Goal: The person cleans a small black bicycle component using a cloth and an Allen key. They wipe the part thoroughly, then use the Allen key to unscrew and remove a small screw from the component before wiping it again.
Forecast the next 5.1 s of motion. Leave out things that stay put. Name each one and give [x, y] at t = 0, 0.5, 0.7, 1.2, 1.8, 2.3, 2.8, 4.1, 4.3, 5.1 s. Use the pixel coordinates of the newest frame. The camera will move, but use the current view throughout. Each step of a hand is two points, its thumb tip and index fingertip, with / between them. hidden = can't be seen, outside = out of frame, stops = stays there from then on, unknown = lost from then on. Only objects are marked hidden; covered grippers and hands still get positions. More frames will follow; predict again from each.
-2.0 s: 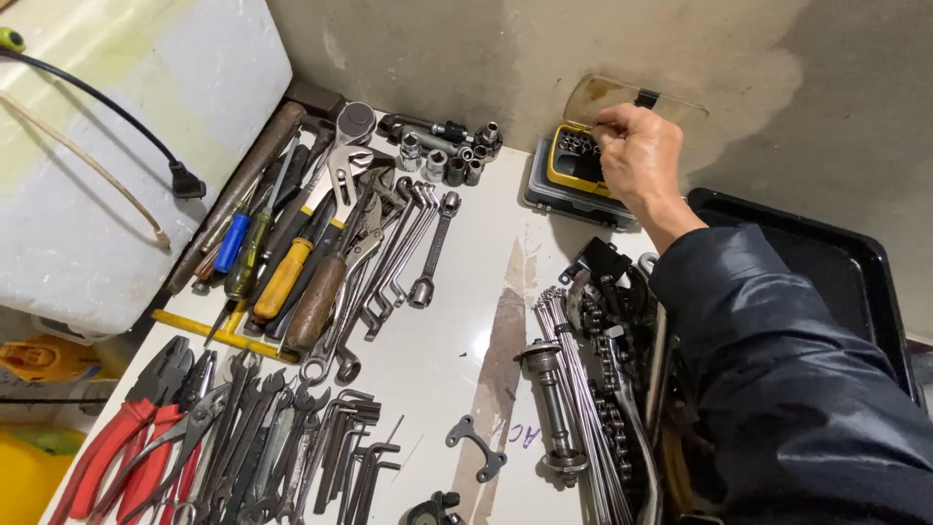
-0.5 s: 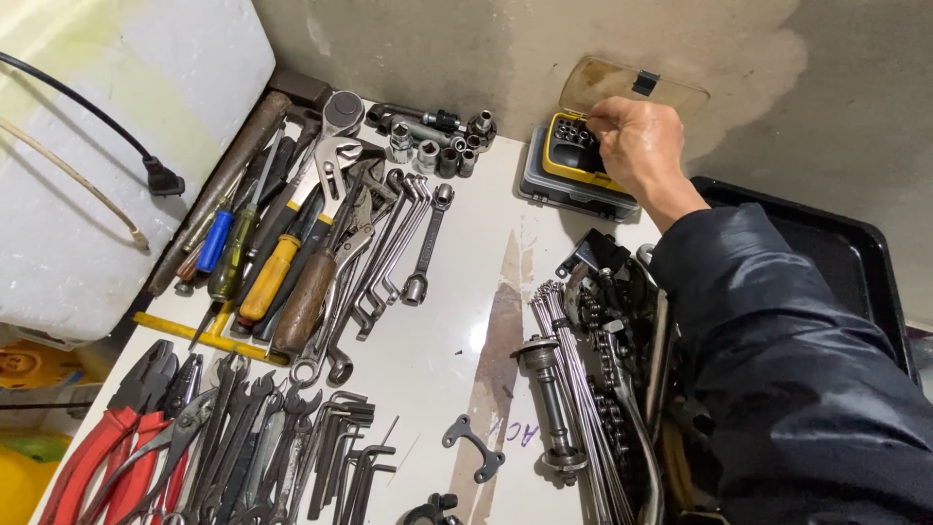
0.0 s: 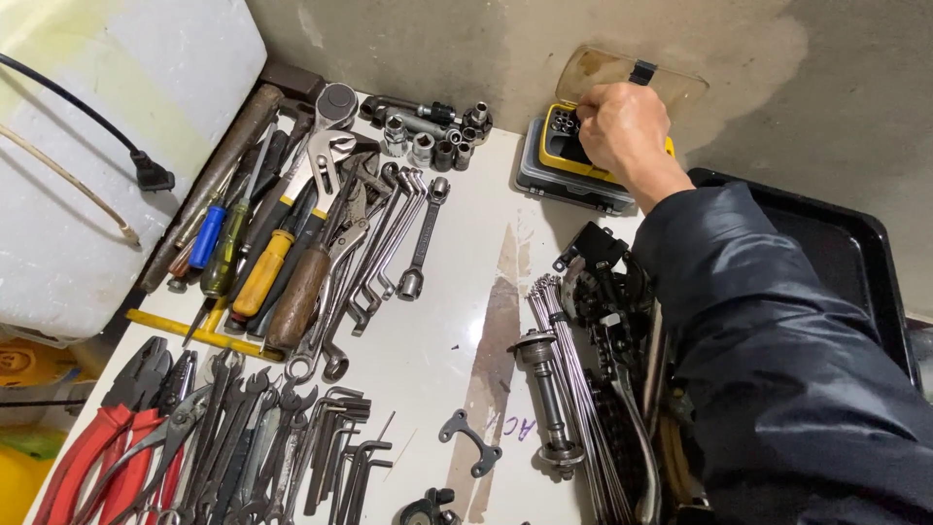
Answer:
black bicycle brake caliper: [427, 510] [427, 510] [427, 510] [427, 510] [427, 510] [426, 506] [425, 501] outside outside outside
right hand: [596, 107]/[581, 114] [602, 141]/[577, 116] [609, 172]/[589, 152] outside outside outside outside outside outside outside

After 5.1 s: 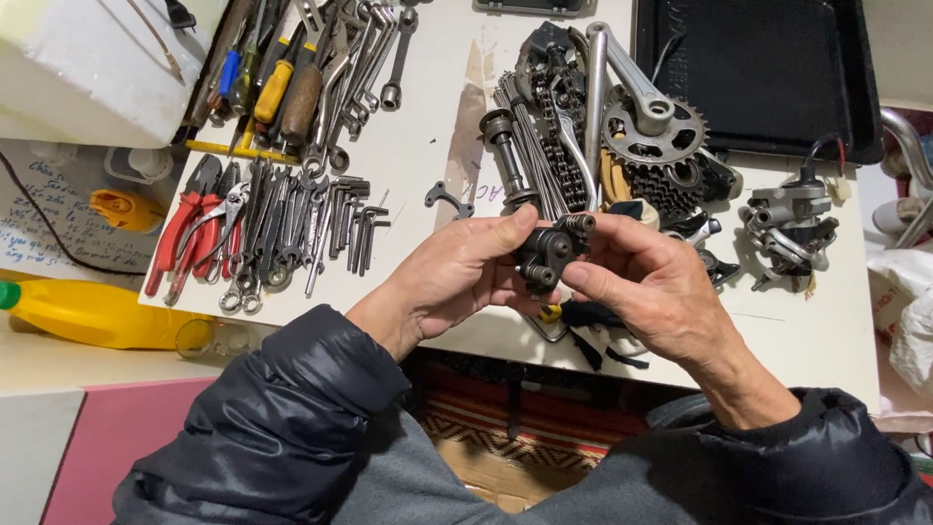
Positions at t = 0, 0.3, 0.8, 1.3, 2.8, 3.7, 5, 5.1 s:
black bicycle brake caliper: [550, 252] [549, 253] [537, 232] [539, 234] [541, 246] [545, 252] [509, 226] [509, 226]
black and cream striped cloth: [609, 321] [609, 321] [609, 321] [609, 321] [609, 321] [609, 321] [668, 245] [670, 243]
left hand: [532, 206]/[570, 234] [531, 207]/[569, 231] [515, 199]/[532, 207] [527, 212]/[515, 202] [532, 222]/[513, 210] [537, 240]/[528, 233] [495, 206]/[511, 194] [495, 205]/[512, 195]
right hand: [567, 274]/[563, 221] [568, 272]/[566, 220] [557, 295]/[554, 266] [555, 266]/[543, 277] [550, 286]/[553, 230] [563, 276]/[548, 223] [755, 223]/[753, 219] [746, 224]/[751, 224]

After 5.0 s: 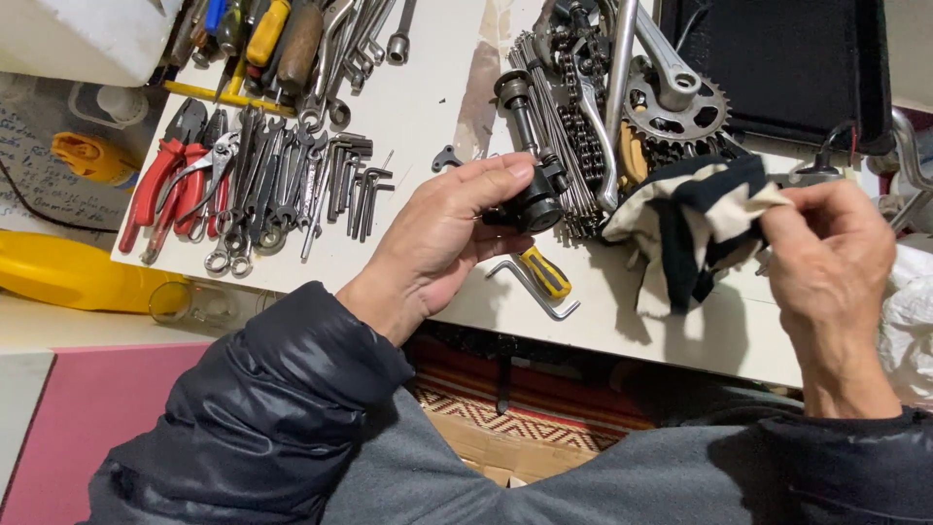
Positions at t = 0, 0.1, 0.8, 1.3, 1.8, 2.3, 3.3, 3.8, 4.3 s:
black bicycle brake caliper: [529, 197] [529, 197] [529, 204] [505, 197] [492, 197] [507, 205] [489, 203] [496, 211] [501, 216]
Z-shaped silver Allen key: [531, 289] [531, 289] [531, 289] [531, 289] [524, 280] [523, 286] [540, 237] [558, 235] [575, 232]
left hand: [526, 172]/[537, 162] [526, 172]/[538, 163] [537, 176]/[544, 167] [509, 159]/[518, 161] [502, 154]/[510, 167] [524, 172]/[514, 170] [517, 154]/[509, 157] [524, 159]/[515, 167] [536, 164]/[519, 170]
right hand: [778, 208]/[776, 204] [769, 208]/[773, 209] [555, 303]/[565, 266] [547, 297]/[570, 264] [553, 307]/[551, 311] [541, 303]/[552, 305] [547, 284]/[527, 264] [543, 265]/[525, 253] [551, 274]/[535, 238]

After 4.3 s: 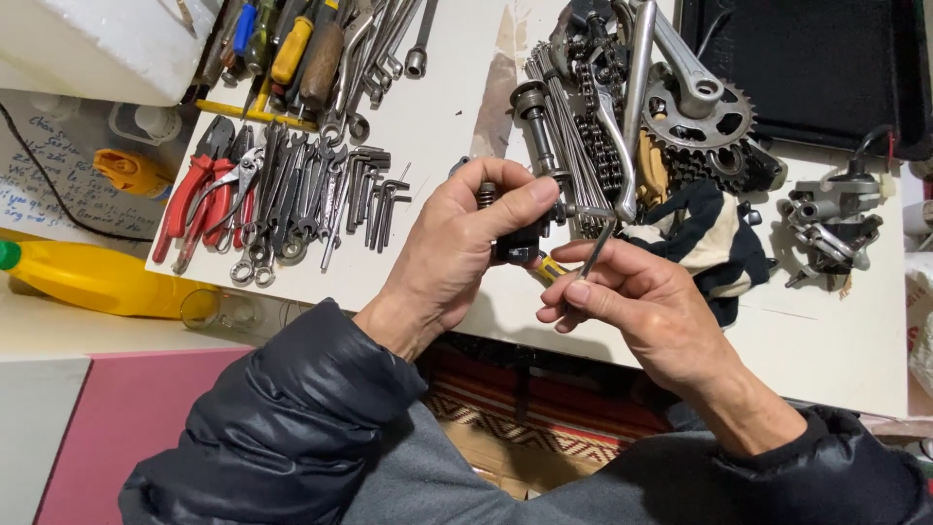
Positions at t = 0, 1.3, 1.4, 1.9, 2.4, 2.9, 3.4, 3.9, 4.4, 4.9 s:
black bicycle brake caliper: [518, 233] [531, 261] [532, 268] [523, 242] [525, 252] [523, 255] [515, 242] [517, 248] [521, 249] [528, 256]
Z-shaped silver Allen key: [590, 260] [629, 252] [631, 237] [618, 277] [607, 254] [624, 213] [602, 293] [603, 258] [631, 277] [608, 301]
small dark screw: hidden [572, 265] [571, 271] [557, 231] [570, 247] [565, 250] [554, 226] [559, 238] [559, 239] [574, 254]
left hand: [553, 182]/[537, 186] [579, 221]/[562, 232] [581, 229]/[556, 242] [553, 186]/[530, 214] [564, 202]/[554, 221] [561, 201]/[526, 228] [547, 185]/[529, 204] [552, 193]/[530, 217] [554, 199]/[536, 217] [572, 217]/[548, 234]
right hand: [570, 290]/[554, 253] [618, 254]/[604, 229] [627, 256]/[604, 218] [610, 283]/[599, 246] [600, 273]/[592, 249] [634, 236]/[624, 213] [604, 273]/[606, 244] [605, 257]/[592, 242] [639, 231]/[605, 247] [586, 252]/[576, 281]

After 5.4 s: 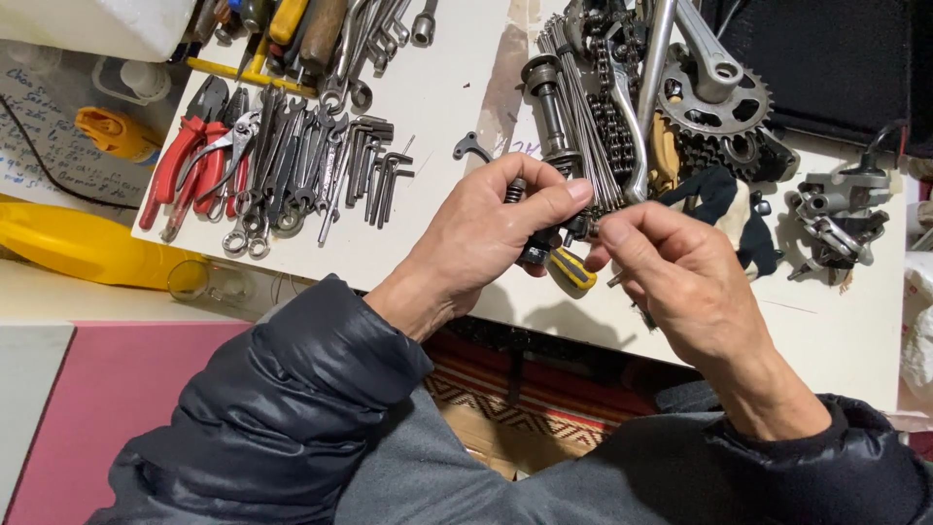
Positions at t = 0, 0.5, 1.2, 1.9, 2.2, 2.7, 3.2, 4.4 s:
black bicycle brake caliper: [541, 233] [541, 234] [541, 232] [543, 234] [542, 232] [543, 233] [542, 234] [450, 158]
Z-shaped silver Allen key: [621, 280] [623, 286] [631, 289] [628, 295] [630, 294] [631, 293] [630, 301] hidden
small dark screw: [590, 227] [588, 229] [586, 226] [591, 227] [589, 226] [591, 228] [596, 231] [511, 222]
left hand: [587, 185]/[561, 203] [593, 190]/[562, 207] [586, 188]/[563, 204] [589, 190]/[562, 207] [589, 188]/[564, 204] [590, 188]/[563, 206] [588, 186]/[564, 204] [444, 94]/[458, 114]
right hand: [611, 224]/[599, 251] [601, 229]/[597, 245] [604, 225]/[596, 223] [606, 223]/[607, 258] [598, 239]/[599, 223] [607, 227]/[598, 226] [602, 242]/[606, 222] [514, 222]/[517, 220]

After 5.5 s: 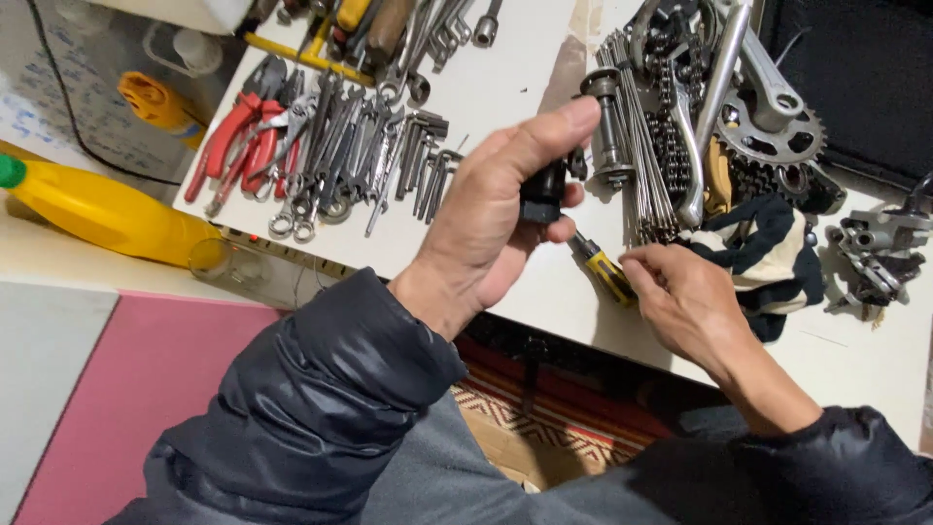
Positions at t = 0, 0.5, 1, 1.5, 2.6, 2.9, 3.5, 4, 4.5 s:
black bicycle brake caliper: [545, 182] [584, 211] [637, 239] [680, 219] [666, 216] [652, 221] [641, 208] [646, 219] hidden
black and cream striped cloth: [755, 262] [755, 262] [755, 262] [755, 262] [755, 262] [755, 262] [759, 272] [930, 220] [689, 260]
left hand: [583, 119]/[603, 113] [609, 141]/[611, 160] [661, 184]/[666, 198] [693, 254]/[687, 189] [669, 199]/[681, 189] [657, 179]/[661, 191] [652, 169]/[650, 180] [666, 184]/[661, 184] [677, 208]/[674, 181]
right hand: [628, 262]/[621, 259] [640, 261]/[637, 245] [632, 273]/[665, 192] [690, 260]/[707, 197] [649, 266]/[708, 219] [652, 270]/[692, 224] [779, 271]/[795, 269] outside [696, 297]/[738, 203]

